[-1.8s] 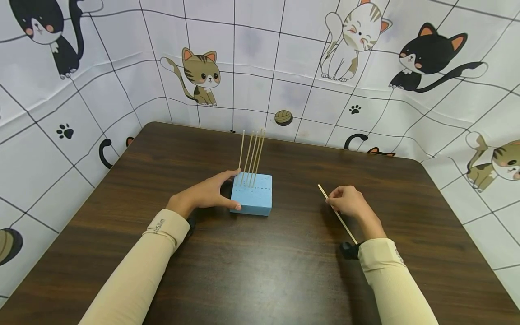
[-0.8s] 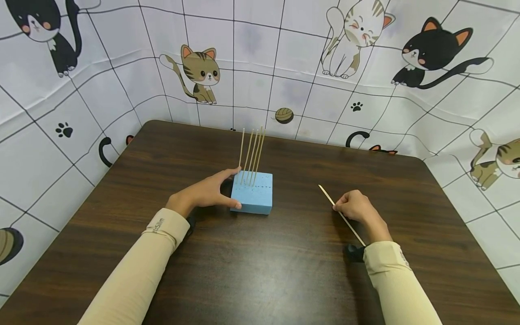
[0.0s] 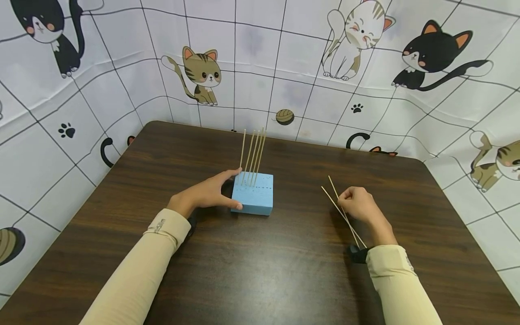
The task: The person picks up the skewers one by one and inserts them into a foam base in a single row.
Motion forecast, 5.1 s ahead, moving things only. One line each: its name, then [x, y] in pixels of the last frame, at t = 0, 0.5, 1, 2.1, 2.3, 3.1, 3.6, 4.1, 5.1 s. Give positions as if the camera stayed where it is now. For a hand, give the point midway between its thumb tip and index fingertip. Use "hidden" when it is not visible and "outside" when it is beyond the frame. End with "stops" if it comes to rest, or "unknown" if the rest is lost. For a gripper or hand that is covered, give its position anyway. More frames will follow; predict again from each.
thin wooden skewer: [344, 212] [326, 188] [305, 167] [271, 155] [271, 155] [267, 161] stops
right hand: [336, 201] [321, 178] [303, 160] [269, 152] [268, 152] [263, 160] [267, 161] [282, 168] [328, 194]

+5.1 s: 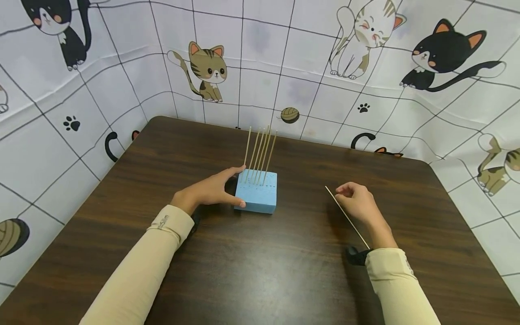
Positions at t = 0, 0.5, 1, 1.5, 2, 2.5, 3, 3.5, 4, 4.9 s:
thin wooden skewer: [348, 218] [348, 218] [348, 218] [347, 219] [340, 219] [340, 219] [346, 212] [322, 184] [298, 162] [280, 154]
right hand: [332, 193] [337, 205] [338, 211] [338, 216] [343, 204] [335, 218] [337, 203] [318, 177] [298, 157] [277, 152]

